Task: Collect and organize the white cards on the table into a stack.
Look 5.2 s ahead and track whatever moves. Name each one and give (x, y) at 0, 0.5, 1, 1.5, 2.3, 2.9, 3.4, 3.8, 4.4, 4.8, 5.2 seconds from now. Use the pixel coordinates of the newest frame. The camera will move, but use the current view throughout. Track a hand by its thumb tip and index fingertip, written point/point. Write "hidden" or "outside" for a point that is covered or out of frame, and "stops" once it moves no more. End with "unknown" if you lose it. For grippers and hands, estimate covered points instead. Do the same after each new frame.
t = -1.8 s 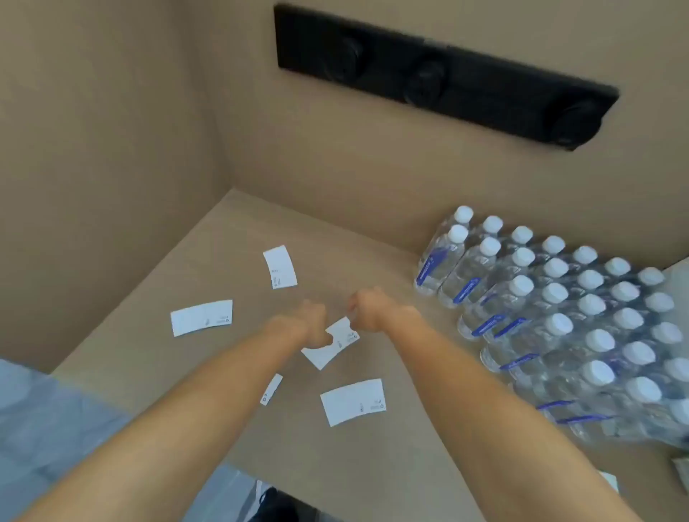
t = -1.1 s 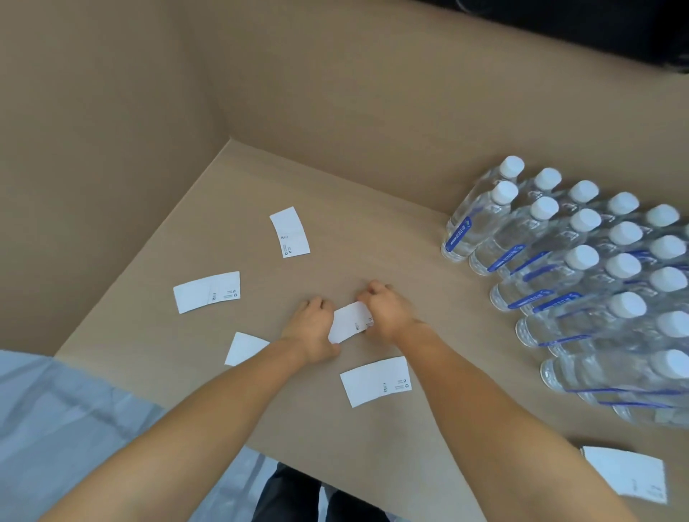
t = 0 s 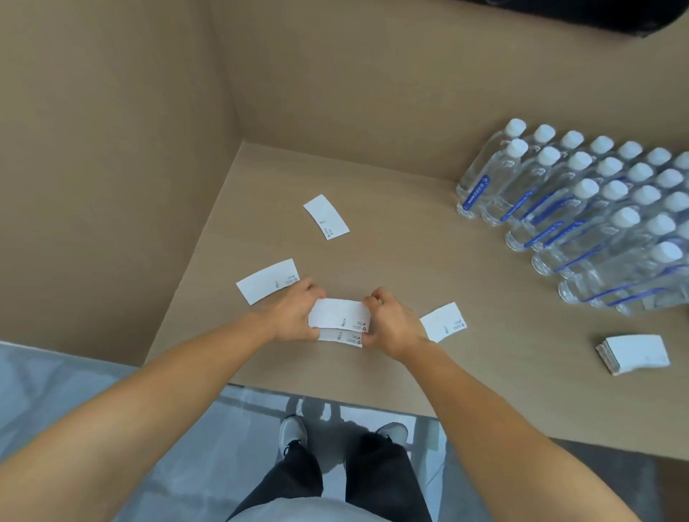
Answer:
white card: (339, 314) (341, 322) (337, 327) (338, 326) (338, 330) (338, 330) (338, 330) (338, 330) (338, 330) hidden hidden
white card: (267, 281) (267, 281) (267, 281) (267, 281) (269, 281) (270, 282) (286, 285) (338, 295) (343, 309) (337, 325) (339, 325)
left hand: (319, 330)/(321, 301) (319, 336)/(322, 307) (313, 336)/(316, 311) (313, 337)/(316, 314) (243, 296)/(235, 280) (250, 299)/(238, 283) (261, 300)/(253, 282) (312, 310)/(307, 288) (312, 321)/(310, 302) (309, 337)/(306, 314) (312, 334)/(309, 310)
right hand: (361, 334)/(368, 307) (365, 341)/(370, 316) (360, 342)/(365, 321) (361, 342)/(369, 320) (296, 287)/(295, 272) (294, 281)/(287, 262) (308, 297)/(309, 274) (359, 315)/(364, 288) (363, 331)/(371, 302) (359, 342)/(364, 313) (361, 340)/(367, 314)

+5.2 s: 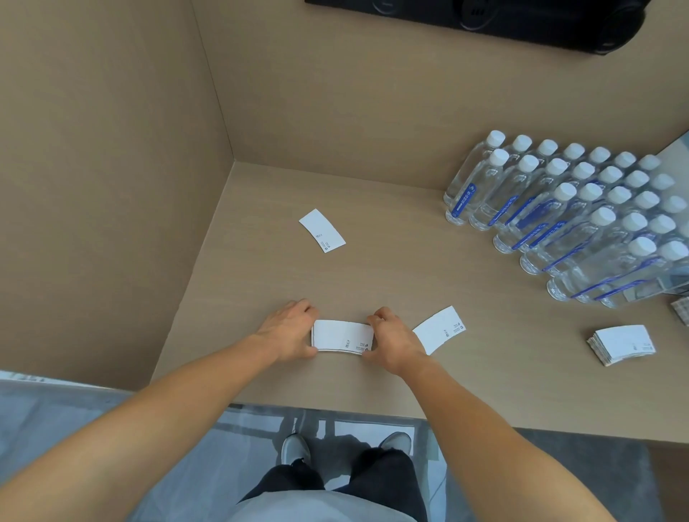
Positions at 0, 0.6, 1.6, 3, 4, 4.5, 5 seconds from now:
white card: (322, 230) (322, 230) (326, 228) (336, 318) (347, 330) (366, 331) (366, 331)
left hand: (317, 346)/(313, 322) (308, 319)/(305, 300) (303, 222)/(324, 205) (324, 333)/(316, 308) (329, 344)/(321, 324) (374, 317)/(364, 297) (441, 344)/(427, 314)
right hand: (366, 349)/(369, 323) (362, 324)/(366, 307) (321, 250)/(342, 236) (352, 343)/(356, 307) (365, 346)/(361, 321) (427, 325)/(416, 298) (484, 339)/(469, 315)

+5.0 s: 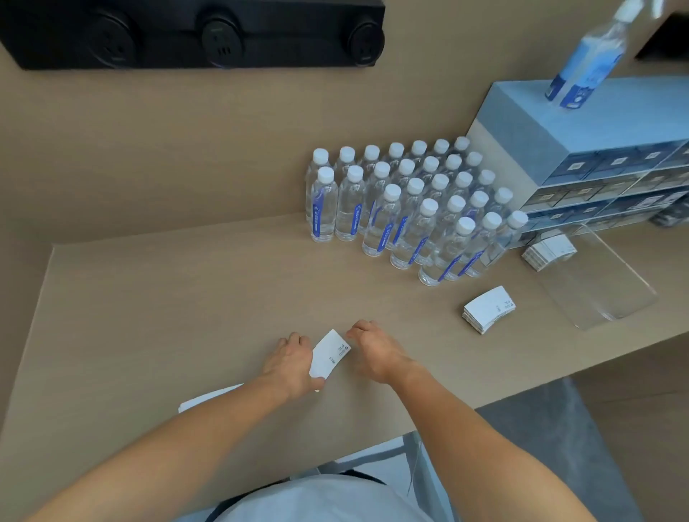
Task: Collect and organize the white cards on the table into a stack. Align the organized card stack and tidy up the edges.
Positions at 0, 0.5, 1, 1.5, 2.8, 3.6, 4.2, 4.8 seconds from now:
white card: (328, 354) (323, 362) (272, 360) (223, 397) (218, 407) (231, 380) (277, 396) (302, 377)
left hand: (323, 377)/(306, 349) (313, 388)/(304, 357) (251, 390)/(250, 359) (194, 428)/(192, 393) (188, 436)/(179, 435) (195, 406)/(199, 387) (244, 419)/(244, 396) (289, 406)/(286, 385)
right hand: (363, 356)/(347, 334) (343, 353)/(328, 337) (294, 367)/(283, 340) (241, 414)/(236, 374) (251, 392)/(250, 388) (251, 394)/(245, 374) (300, 410)/(292, 387) (337, 383)/(326, 367)

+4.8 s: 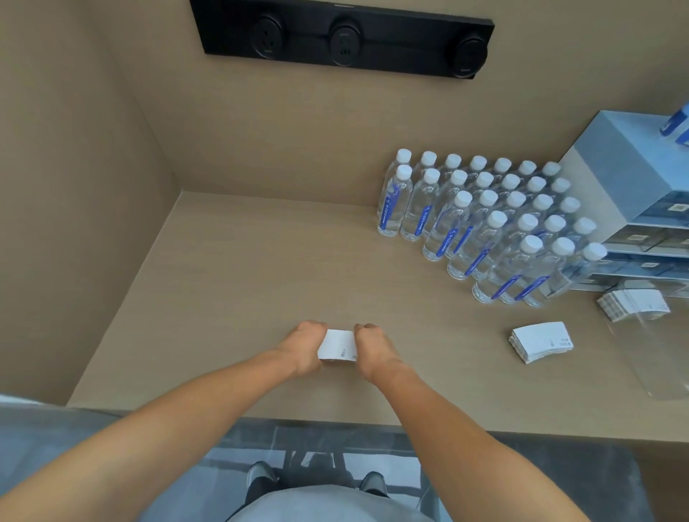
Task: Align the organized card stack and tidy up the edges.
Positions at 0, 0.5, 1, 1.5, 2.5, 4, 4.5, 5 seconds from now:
white card: (337, 344) (413, 344) (512, 355) (551, 336) (547, 327) hidden hidden hidden
stack of white cards: (541, 341) (541, 341) (541, 341) (541, 341) (557, 349) (545, 337) (558, 337) (554, 336)
left hand: (319, 359)/(322, 342) (393, 356)/(394, 339) (485, 358)/(491, 343) (522, 341)/(524, 323) (541, 346)/(521, 325) (565, 352)/(524, 332) (530, 302)/(541, 338) (554, 346)/(521, 314)
right hand: (366, 355)/(360, 340) (434, 361)/(431, 344) (529, 380)/(529, 356) (572, 355)/(569, 338) (574, 344)/(558, 322) (568, 359)/(543, 310) (565, 306)/(553, 326) (571, 349)/(554, 311)

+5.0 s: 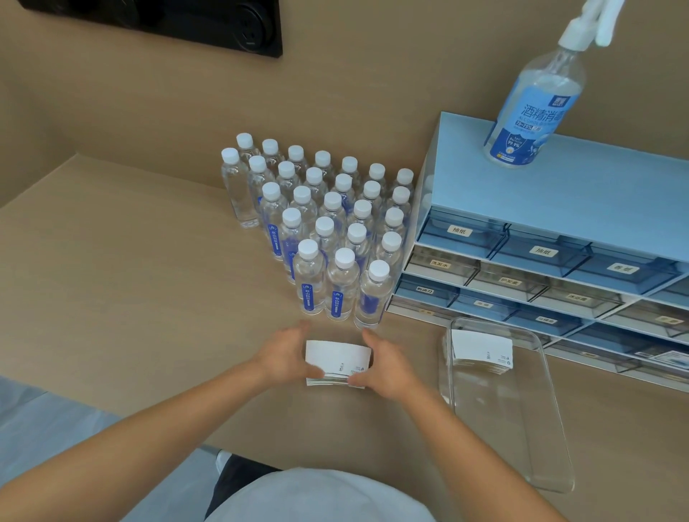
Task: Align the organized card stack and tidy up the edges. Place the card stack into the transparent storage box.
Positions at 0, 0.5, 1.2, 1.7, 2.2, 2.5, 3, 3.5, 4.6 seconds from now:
stack of white cards: (337, 362) (332, 361) (334, 364) (339, 364) (334, 396) (342, 450) (519, 470) (602, 452) (543, 411)
left hand: (323, 373)/(315, 330) (314, 381)/(316, 352) (312, 381)/(316, 353) (317, 379)/(318, 355) (310, 404)/(316, 377) (331, 428)/(338, 402) (437, 411)/(446, 374) (483, 420)/(481, 381) (459, 416)/(457, 395)
right hand: (347, 381)/(363, 335) (353, 379)/(347, 348) (349, 375)/(346, 357) (359, 379)/(351, 358) (357, 411)/(353, 384) (375, 448)/(378, 415) (495, 438)/(497, 397) (541, 429)/(534, 398) (513, 418)/(497, 392)

